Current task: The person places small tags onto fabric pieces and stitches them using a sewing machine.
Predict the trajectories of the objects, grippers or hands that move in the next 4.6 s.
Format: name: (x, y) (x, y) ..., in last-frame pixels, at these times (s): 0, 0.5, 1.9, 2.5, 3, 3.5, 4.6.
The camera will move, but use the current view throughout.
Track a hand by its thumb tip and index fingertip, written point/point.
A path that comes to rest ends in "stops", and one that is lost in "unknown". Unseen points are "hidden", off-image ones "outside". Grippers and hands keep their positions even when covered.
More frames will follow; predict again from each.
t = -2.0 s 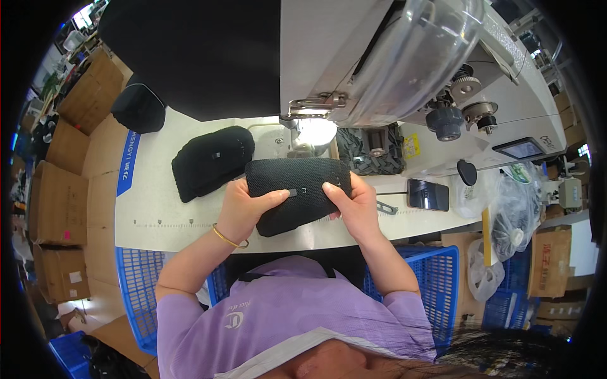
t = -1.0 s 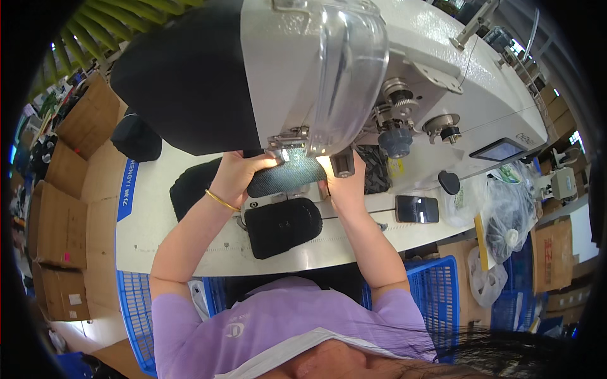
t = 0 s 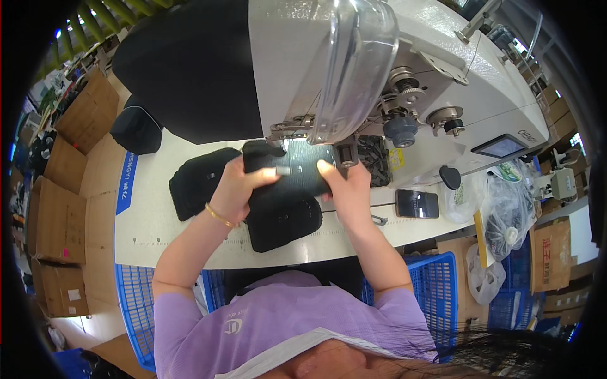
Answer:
black mesh fabric piece: (288, 172) (285, 189) (287, 160) (225, 158) (210, 169) stops
black mesh fabric piece: (284, 226) (284, 226) (284, 226) (284, 226) (284, 226) (276, 218) (290, 192)
small gray tag: (283, 171) (289, 196) hidden hidden hidden hidden hidden
small gray tag: hidden hidden hidden hidden (288, 217) (277, 220) (287, 204)
left hand: (277, 173)/(280, 157) (284, 198)/(282, 183) (242, 126)/(251, 124) (207, 153)/(202, 139) (270, 220)/(259, 198) (270, 213)/(258, 195) (279, 204)/(277, 193)
right hand: (323, 165)/(322, 157) (314, 189)/(314, 178) (341, 146)/(336, 144) (346, 165)/(354, 167) (300, 217)/(296, 217) (288, 218)/(284, 213) (317, 194)/(316, 188)

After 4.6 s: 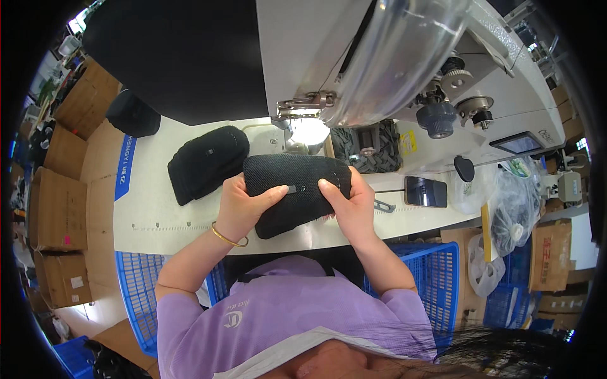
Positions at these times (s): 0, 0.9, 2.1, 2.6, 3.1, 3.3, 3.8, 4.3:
black mesh fabric piece: (297, 181) (293, 145) (295, 173) (289, 147) (291, 144) (291, 144) (290, 144) (219, 140)
left hand: (283, 190)/(281, 178) (278, 130)/(280, 118) (291, 182)/(287, 165) (281, 136)/(281, 129) (283, 134)/(280, 128) (281, 132)/(279, 127) (232, 110)/(247, 107) (203, 138)/(201, 124)
right hand: (325, 181)/(324, 173) (332, 123)/(331, 121) (320, 177)/(320, 165) (329, 135)/(328, 129) (325, 131)/(326, 131) (331, 134)/(328, 125) (346, 130)/(344, 120) (353, 142)/(357, 140)

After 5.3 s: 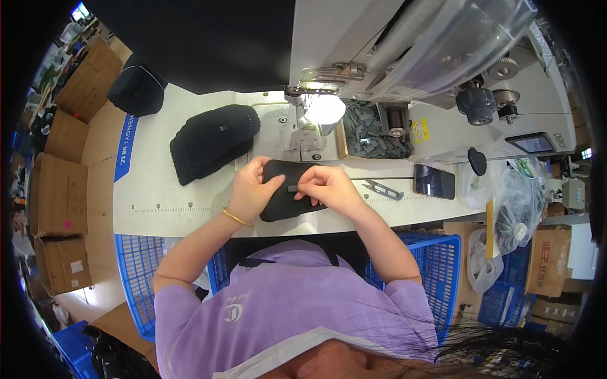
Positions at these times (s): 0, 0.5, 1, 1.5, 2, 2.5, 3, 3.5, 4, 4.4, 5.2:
black mesh fabric piece: (290, 189) (300, 171) (311, 166) (316, 124) (317, 120) (312, 120) (313, 131) (310, 146) (307, 122) stops
small gray tag: (293, 189) (293, 184) (296, 173) (299, 111) (300, 117) (300, 124) (301, 131) (308, 152) hidden hidden hidden
left hand: (282, 178)/(276, 161) (285, 179)/(286, 171) (287, 170)/(286, 160) (292, 109)/(292, 101) (292, 111)/(291, 90) (270, 97)/(271, 90) (295, 135)/(296, 116) (298, 158)/(296, 142) (294, 111)/(291, 102) (291, 114)/(293, 100) (261, 83)/(270, 83)
right hand: (303, 187)/(301, 188) (338, 165)/(345, 151) (338, 171)/(337, 167) (350, 112)/(349, 111) (352, 109)/(349, 103) (348, 109)/(348, 109) (347, 132)/(347, 123) (334, 154)/(334, 143) (339, 108)/(340, 113) (339, 112)/(341, 105) (386, 111)/(382, 108)

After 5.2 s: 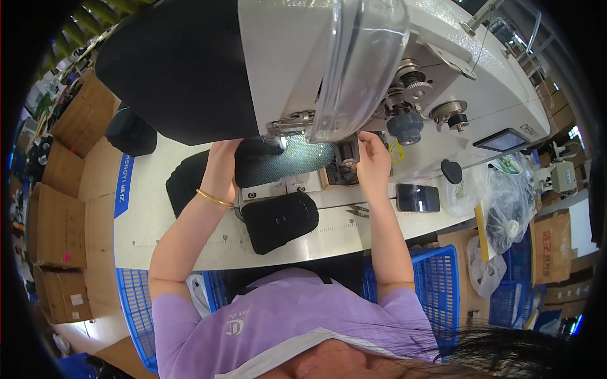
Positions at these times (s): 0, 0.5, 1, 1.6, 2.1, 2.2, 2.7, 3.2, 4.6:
black mesh fabric piece: (284, 159) (219, 166) (212, 168) stops
black mesh fabric piece: (281, 222) (281, 222) (281, 222) (280, 214) (288, 201) (289, 200) (286, 165) (287, 160) (286, 187)
small gray tag: hidden hidden (305, 193) (281, 222) (284, 208) (284, 208) (284, 155) hidden (288, 190)
left hand: (242, 126)/(251, 125) (219, 171)/(209, 158) (271, 224)/(261, 203) (277, 225)/(275, 223) (275, 208)/(276, 202) (276, 208)/(275, 201) (276, 156)/(276, 150) (272, 148)/(273, 140) (283, 195)/(278, 180)
right hand: (360, 139)/(356, 136) (340, 161)/(344, 158) (315, 193)/(309, 189) (287, 220)/(287, 216) (315, 204)/(311, 199) (316, 203)/(311, 198) (320, 150)/(318, 146) (321, 141)/(318, 137) (309, 192)/(309, 176)

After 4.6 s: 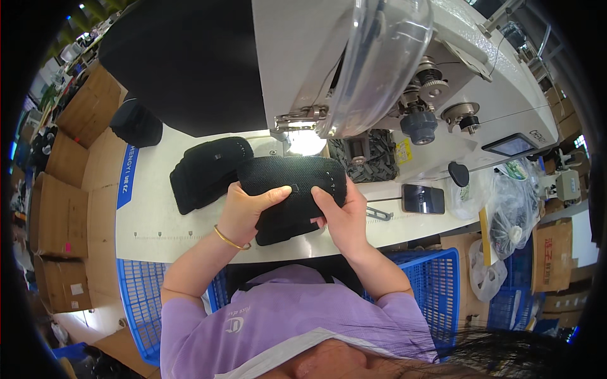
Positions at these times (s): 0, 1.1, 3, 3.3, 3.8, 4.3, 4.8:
black mesh fabric piece: (292, 184) (292, 156) (222, 158) (215, 163) stops
black mesh fabric piece: (285, 229) (285, 229) (285, 229) (285, 229) (285, 229) (282, 217) (287, 216)
small gray tag: hidden hidden hidden hidden (283, 226) (289, 214) (287, 216)
left hand: (288, 192)/(284, 176) (279, 146)/(280, 134) (213, 158)/(208, 146) (275, 218)/(262, 195) (273, 217)/(266, 198) (275, 211)/(266, 197) (272, 210)/(272, 203)
right hand: (315, 190)/(315, 173) (326, 140)/(324, 138) (343, 159)/(346, 156) (345, 160)/(350, 157) (292, 225)/(288, 221) (298, 213)/(297, 213) (295, 216)/(295, 219)

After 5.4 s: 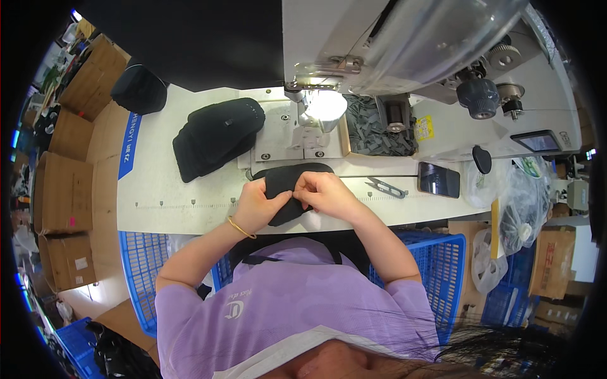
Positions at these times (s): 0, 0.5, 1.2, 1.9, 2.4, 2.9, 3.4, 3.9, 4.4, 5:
black mesh fabric piece: (292, 188) (301, 174) (303, 129) (305, 125) (302, 119) (305, 121) (309, 159) (303, 142) (299, 124) (300, 123)
small gray tag: (292, 194) (296, 182) (303, 113) hidden hidden hidden (310, 167) (303, 147) hidden hidden
left hand: (290, 191)/(289, 187) (288, 180)/(287, 171) (294, 114)/(293, 106) (289, 107)/(291, 92) (282, 97)/(284, 88) (290, 109)/(295, 101) (304, 170)/(305, 149) (296, 151)/(296, 134) (296, 113)/(298, 93) (294, 111)/(297, 92)
right hand: (297, 197)/(301, 196) (331, 175)/(325, 168) (344, 114)/(346, 113) (346, 110)/(343, 103) (343, 106)/(343, 105) (343, 110)/(343, 106) (335, 166)/(333, 148) (338, 148)/(336, 133) (337, 106)/(340, 107) (334, 106)/(339, 106)

